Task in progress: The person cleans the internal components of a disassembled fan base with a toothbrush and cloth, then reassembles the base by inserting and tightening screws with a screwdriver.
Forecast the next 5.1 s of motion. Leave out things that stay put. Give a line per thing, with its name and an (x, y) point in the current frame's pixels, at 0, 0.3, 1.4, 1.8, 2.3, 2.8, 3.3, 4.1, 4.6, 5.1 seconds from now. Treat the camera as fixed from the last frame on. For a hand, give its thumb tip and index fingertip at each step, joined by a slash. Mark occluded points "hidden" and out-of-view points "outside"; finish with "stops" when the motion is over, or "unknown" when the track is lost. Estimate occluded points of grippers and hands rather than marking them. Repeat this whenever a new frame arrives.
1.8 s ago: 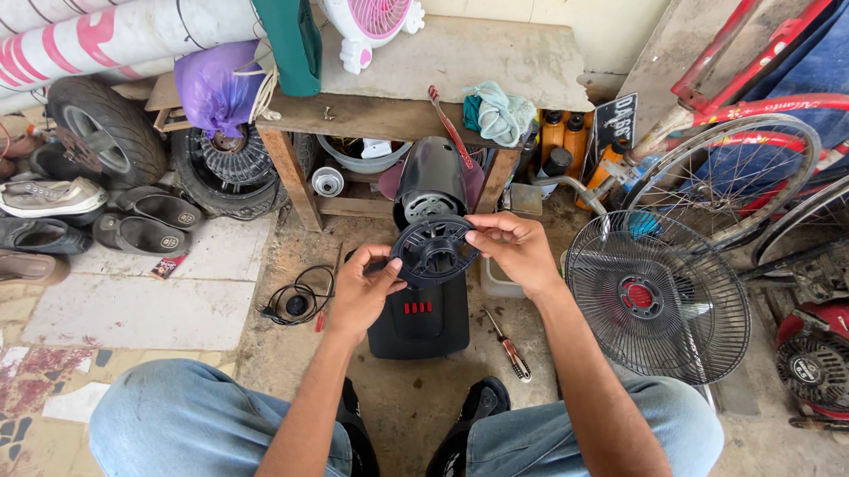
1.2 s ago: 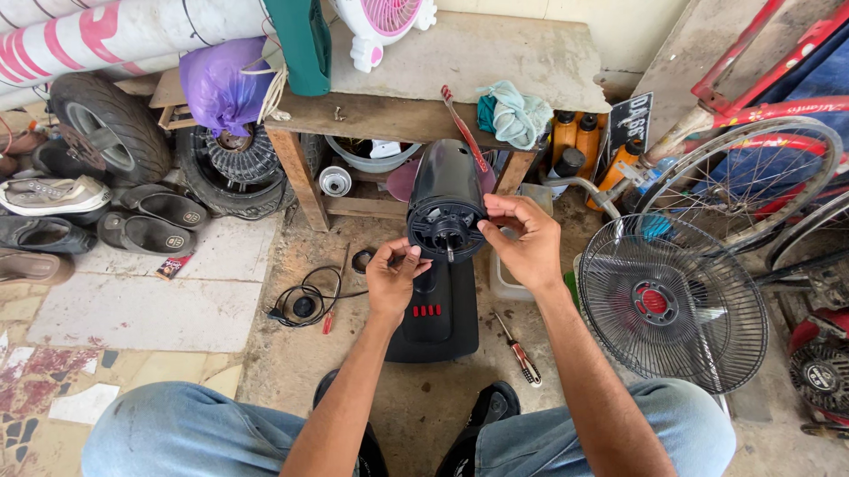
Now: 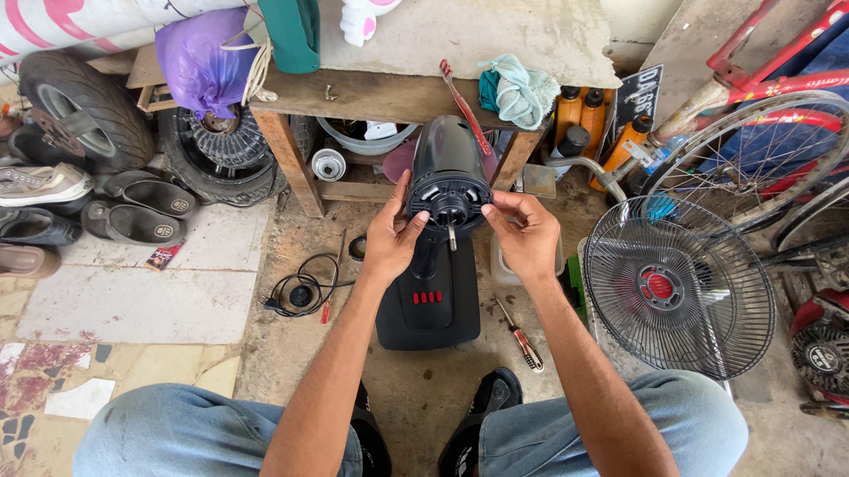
screwdriver with red and white handle: (520, 335) (520, 335) (520, 335) (520, 335) (520, 335) (520, 335) (520, 335) (520, 335) (520, 335) (504, 316)
left hand: (427, 214)/(404, 171) (427, 216)/(404, 174) (424, 228)/(399, 189) (362, 185)/(350, 168) (313, 102)/(307, 99) (320, 94)/(319, 81) (312, 79)/(310, 76) (499, 180)/(498, 169) (536, 271)/(535, 264) (495, 267)/(495, 263)
right hand: (486, 209)/(493, 195) (485, 209)/(491, 192) (485, 222)/(491, 193) (482, 185)/(493, 165) (350, 136)/(360, 126) (347, 101)/(354, 89) (360, 100)/(366, 87) (501, 202)/(507, 187) (518, 289)/(523, 280) (510, 329)/(512, 316)

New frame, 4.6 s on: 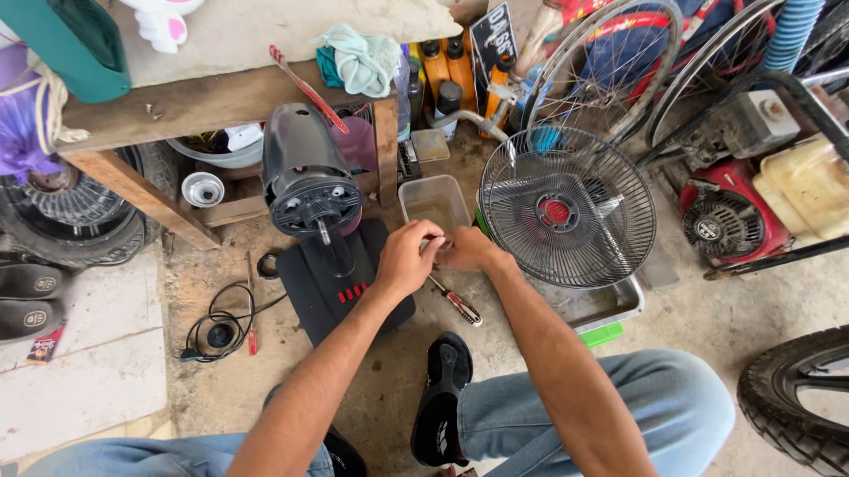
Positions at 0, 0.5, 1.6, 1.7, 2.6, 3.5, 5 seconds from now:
screwdriver with red and white handle: (454, 299) (448, 284) (463, 205) (461, 182) (355, 287) (382, 216) (352, 207)
left hand: (441, 239)/(439, 233) (412, 244)/(412, 240) (404, 234)/(410, 226) (373, 207)/(381, 200) (179, 163)/(196, 173) (267, 203)/(247, 198) (201, 178)/(220, 160)
right hand: (441, 258)/(445, 247) (453, 296)/(453, 283) (450, 194)/(440, 195) (445, 168)/(428, 169) (308, 258)/(303, 284) (352, 233)/(357, 225) (351, 220)/(324, 205)

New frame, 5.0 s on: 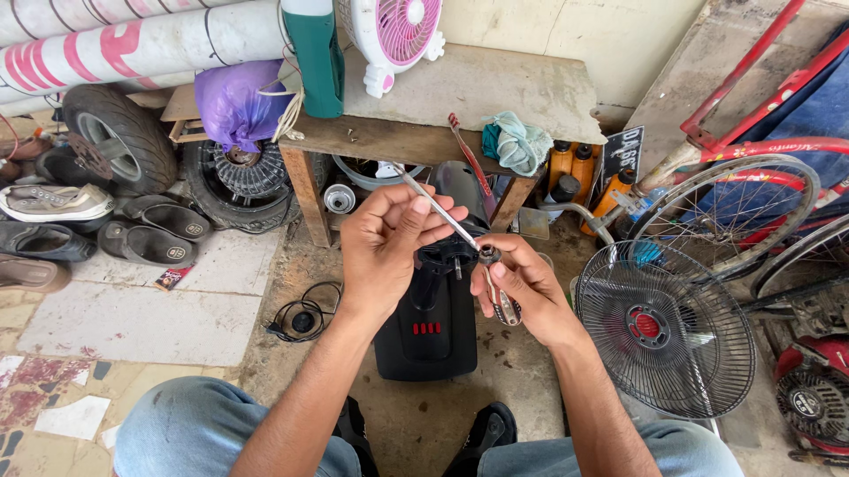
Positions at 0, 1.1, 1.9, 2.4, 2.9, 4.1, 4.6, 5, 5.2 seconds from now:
screwdriver with red and white handle: (480, 254) (479, 269) (463, 269) (469, 299) (491, 329) (523, 295) (519, 299) (510, 300) (505, 300)
small metal screw: (398, 168) (449, 180) (418, 211) (423, 216) hidden (515, 214) (509, 220) (497, 219) (490, 222)
left hand: (420, 200)/(431, 192) (447, 218)/(452, 206) (408, 197)/(421, 202) (413, 202)/(429, 210) (467, 226)/(467, 248) (441, 273)/(450, 221) (442, 265)/(443, 206) (448, 261)/(432, 202) (447, 263)/(439, 205)
right hand: (497, 265)/(475, 246) (485, 265)/(467, 236) (469, 285)/(454, 253) (466, 286)/(453, 249) (479, 287)/(483, 228) (521, 252)/(516, 209) (514, 254)/(510, 214) (501, 257)/(499, 216) (496, 260)/(492, 218)

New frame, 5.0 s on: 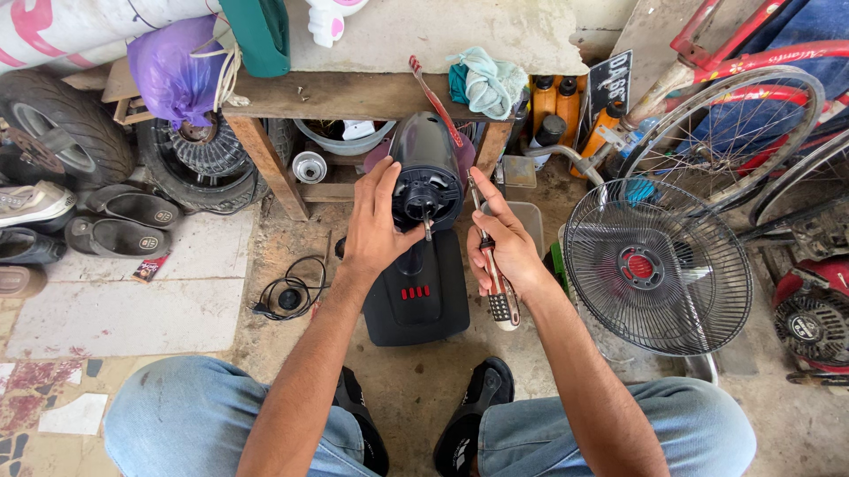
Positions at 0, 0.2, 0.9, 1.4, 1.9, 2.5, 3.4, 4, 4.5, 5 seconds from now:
round black plastic motor cover: (427, 197) (426, 199) (424, 196) (419, 196) (411, 195) (412, 193) (408, 190) (411, 189) (413, 194) (415, 198)
screwdriver with red and white handle: (491, 260) (486, 261) (463, 274) (449, 267) (442, 264) (443, 263) (449, 259) (449, 263) stops
small metal screw: (470, 175) (463, 179) (428, 198) stops
left hand: (425, 226)/(398, 164) (424, 227)/(406, 166) stops
right hand: (477, 215)/(472, 171) (472, 219)/(465, 174) (445, 234)/(428, 194) (437, 221)/(425, 191) (430, 215)/(427, 231) (440, 213)/(423, 226) (442, 205)/(425, 217) (442, 203)/(426, 212) (442, 199)/(422, 207) (436, 200)/(421, 214)

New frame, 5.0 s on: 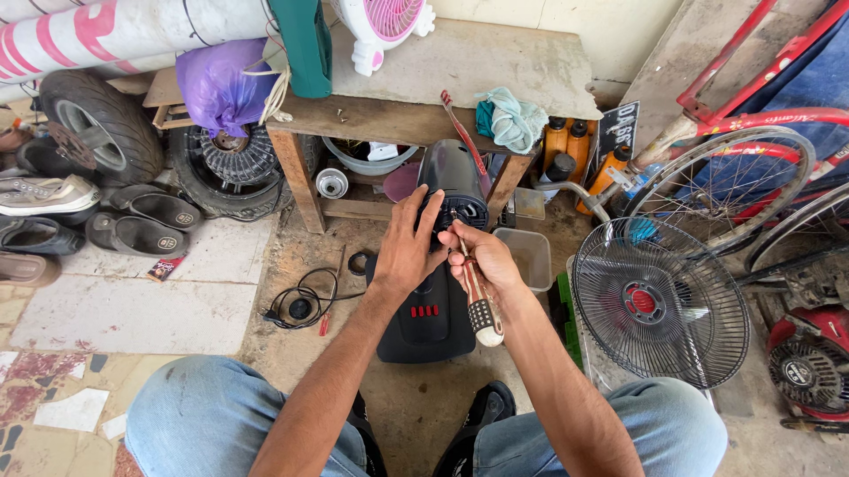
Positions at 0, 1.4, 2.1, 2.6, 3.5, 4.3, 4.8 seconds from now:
screwdriver with red and white handle: (474, 284) (470, 280) (479, 281) (523, 268) (504, 282) (474, 291) (470, 288)
right hand: (460, 221)/(445, 233) (464, 215)/(443, 223) (470, 219)/(441, 219) (532, 233)/(516, 225) (512, 261)/(491, 248) (475, 278)/(466, 255) (469, 274)/(459, 253)

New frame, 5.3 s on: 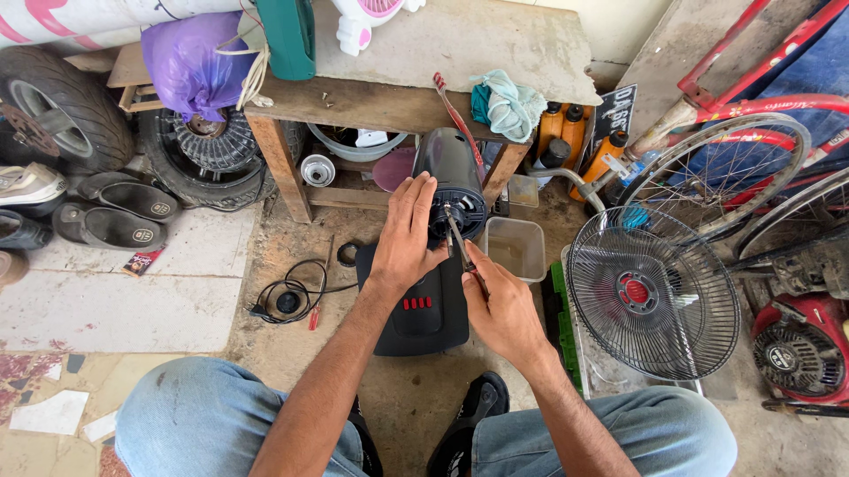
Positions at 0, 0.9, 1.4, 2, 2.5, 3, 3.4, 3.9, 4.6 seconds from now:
right hand: (469, 277)/(471, 241) (474, 265)/(455, 267) (466, 269)/(458, 274) (476, 268)/(449, 275) (470, 261)/(463, 273) (473, 263)/(455, 272) (478, 258)/(446, 267) (483, 253)/(456, 272) (476, 255)/(450, 270)

